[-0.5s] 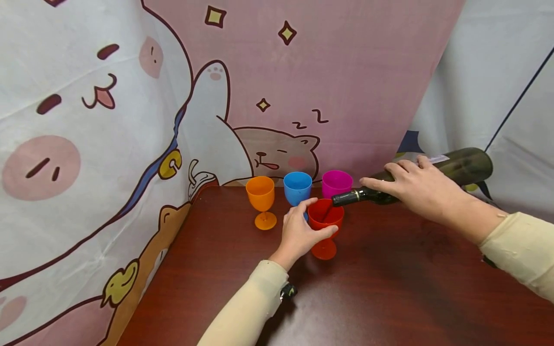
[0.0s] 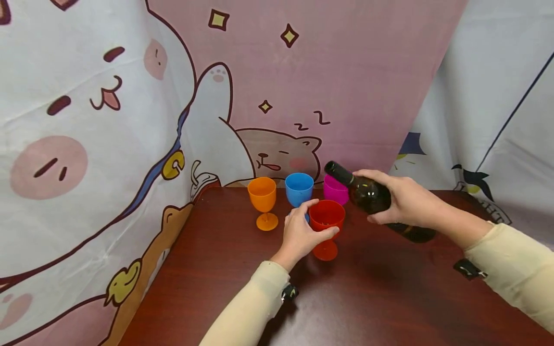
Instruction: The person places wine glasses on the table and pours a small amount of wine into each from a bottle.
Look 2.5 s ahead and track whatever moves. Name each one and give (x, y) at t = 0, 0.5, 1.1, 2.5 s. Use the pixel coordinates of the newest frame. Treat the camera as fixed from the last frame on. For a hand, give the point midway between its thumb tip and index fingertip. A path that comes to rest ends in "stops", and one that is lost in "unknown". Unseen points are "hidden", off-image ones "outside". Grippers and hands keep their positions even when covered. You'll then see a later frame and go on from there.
dark green wine bottle: (387, 205) (452, 188) (502, 228) (506, 232)
red plastic wine glass: (326, 226) (327, 225) (327, 226) (364, 217)
left hand: (333, 214) (333, 214) (333, 214) (371, 206)
right hand: (370, 196) (457, 174) (516, 210) (519, 220)

